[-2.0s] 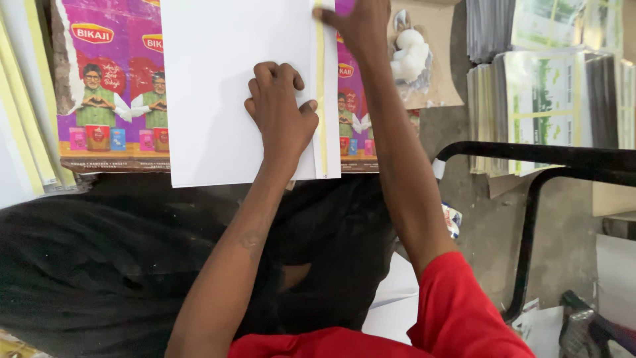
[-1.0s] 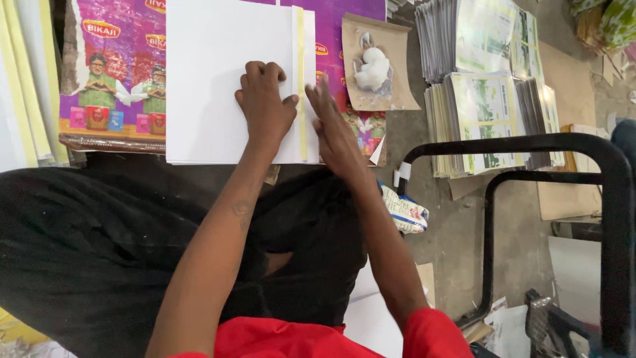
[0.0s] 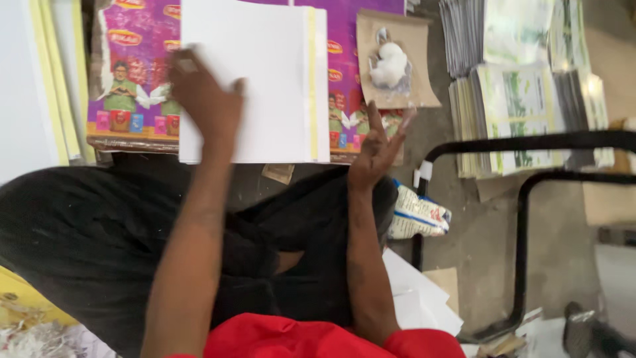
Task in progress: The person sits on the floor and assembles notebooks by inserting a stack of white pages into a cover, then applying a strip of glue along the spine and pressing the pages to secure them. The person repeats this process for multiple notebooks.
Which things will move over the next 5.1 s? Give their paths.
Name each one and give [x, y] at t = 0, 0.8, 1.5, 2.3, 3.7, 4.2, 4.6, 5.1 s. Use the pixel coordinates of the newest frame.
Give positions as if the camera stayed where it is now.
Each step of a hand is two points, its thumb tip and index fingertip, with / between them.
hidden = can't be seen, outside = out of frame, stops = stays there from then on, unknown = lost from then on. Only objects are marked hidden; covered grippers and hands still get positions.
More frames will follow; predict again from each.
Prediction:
left hand: [245, 81]/[186, 52] [289, 93]/[285, 81] [310, 104]/[294, 76] [292, 103]/[306, 75] [318, 73]/[292, 34] [315, 71]/[297, 32] [316, 73]/[317, 41] [322, 73]/[322, 45]
right hand: [375, 130]/[405, 108] [328, 90]/[349, 49] [317, 34]/outside [323, 143]/[322, 108] [329, 133]/[344, 101] [325, 47]/[327, 11] [334, 18]/outside [335, 37]/outside

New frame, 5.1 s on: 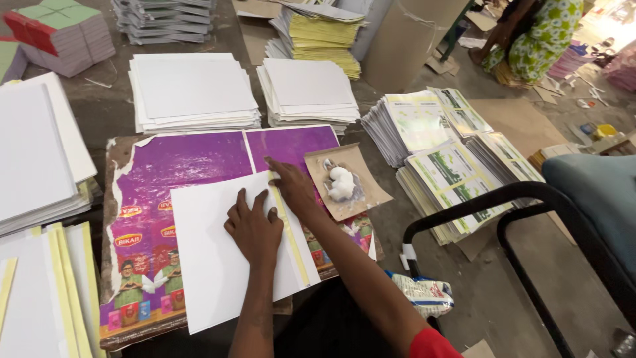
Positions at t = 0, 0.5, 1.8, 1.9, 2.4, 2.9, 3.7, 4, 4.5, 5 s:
white notebook with yellow spine strip: [238, 249] [238, 249] [238, 249] [238, 249] [220, 239] stops
left hand: [272, 213]/[264, 194] [274, 209]/[266, 190] [253, 220]/[244, 203] [247, 218]/[233, 202] [191, 248]/[161, 251] [186, 244]/[157, 245] [165, 249]/[147, 251] [161, 250]/[149, 251] [166, 253]/[154, 255] [164, 255]/[153, 257]
right hand: [272, 183]/[267, 159] [298, 249]/[292, 225] [320, 297]/[347, 262] [323, 293]/[353, 262] [313, 276]/[338, 254] [320, 269]/[345, 243] [318, 266]/[344, 241] [316, 270]/[337, 243] [282, 268]/[298, 227] [262, 264]/[283, 224]

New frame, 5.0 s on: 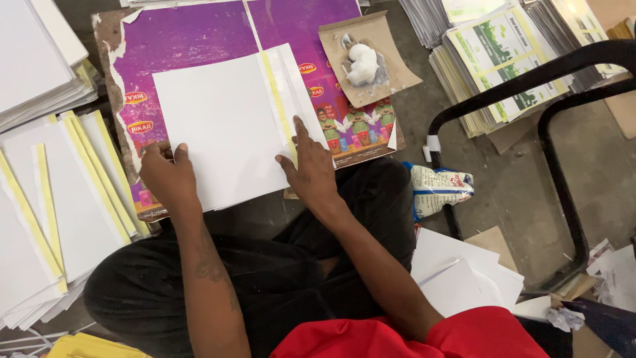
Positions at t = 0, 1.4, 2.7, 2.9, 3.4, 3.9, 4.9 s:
white notebook with yellow spine strip: [227, 131] [36, 217] [24, 224] stops
stack of white notebook pages with spine flap: [243, 127] [243, 127] [243, 127] [249, 127] [243, 129] [243, 128] [263, 126]
left hand: [182, 147]/[172, 150] outside [185, 166]/[181, 165] [189, 167]/[182, 164] [179, 171]/[172, 164] [188, 168]/[183, 160] [206, 161]/[200, 156]
right hand: [278, 160]/[299, 117] [337, 166]/[357, 140] [346, 158]/[371, 135] [345, 159]/[370, 136] [347, 158]/[372, 135] [346, 158]/[369, 136] [323, 181]/[348, 140]

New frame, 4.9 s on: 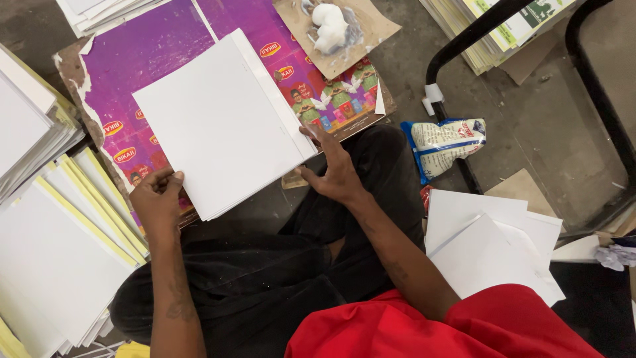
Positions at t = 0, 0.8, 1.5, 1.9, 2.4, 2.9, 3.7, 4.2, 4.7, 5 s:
left hand: [181, 173]/[175, 168] [221, 211]/[184, 179] [226, 214]/[205, 198] [157, 187]/[141, 160] [136, 111]/[130, 83] [131, 103]/[138, 84] [131, 116]/[123, 86] [145, 208]/[116, 193] [144, 198]/[120, 181] [144, 198]/[125, 184]
right hand: [296, 171]/[309, 123] [297, 169]/[316, 121] [297, 166]/[315, 123] [296, 171]/[317, 120] [297, 174]/[314, 118] [299, 168]/[311, 118] [310, 157]/[324, 113] [374, 57]/[357, 20] [364, 32]/[349, 22] [361, 53]/[351, 27]

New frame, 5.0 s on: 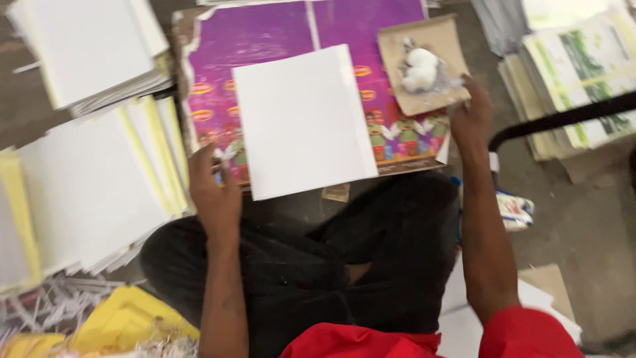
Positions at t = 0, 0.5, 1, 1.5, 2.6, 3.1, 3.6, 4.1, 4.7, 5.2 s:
left hand: [224, 162]/[214, 144] [306, 124]/[307, 106] [326, 113]/[331, 100] [327, 115]/[334, 100] [329, 116]/[329, 89] [328, 116]/[328, 90] [326, 117]/[327, 95] [330, 111]/[325, 93] [345, 115]/[348, 106] [346, 110]/[343, 107]
right hand: [453, 106]/[455, 82] [402, 152]/[429, 130] [412, 157]/[436, 133] [404, 155]/[425, 128] [352, 65]/[344, 57] [365, 127]/[352, 117] [383, 197]/[366, 181] [370, 141]/[384, 103] [365, 128]/[382, 94] [353, 129]/[377, 85]

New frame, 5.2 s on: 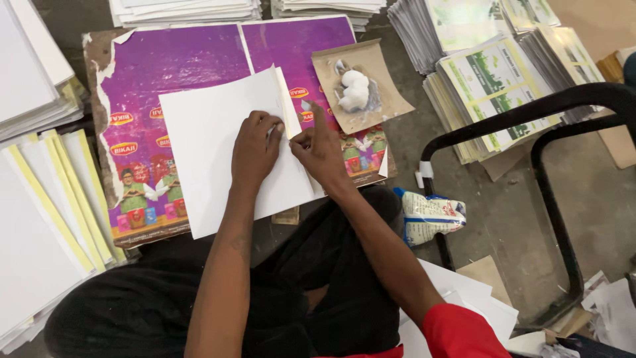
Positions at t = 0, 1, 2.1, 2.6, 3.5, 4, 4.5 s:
left hand: [282, 126]/[279, 123] [282, 128]/[263, 120] [280, 131]/[276, 116] [268, 129]/[267, 109] [257, 127]/[254, 108] [269, 126]/[263, 112] [291, 128]/[266, 109]
right hand: [292, 144]/[309, 101] [282, 109]/[297, 60] [298, 169]/[294, 133] [312, 191]/[305, 161] [298, 120]/[294, 83] [314, 158]/[324, 124] [317, 155]/[336, 122]

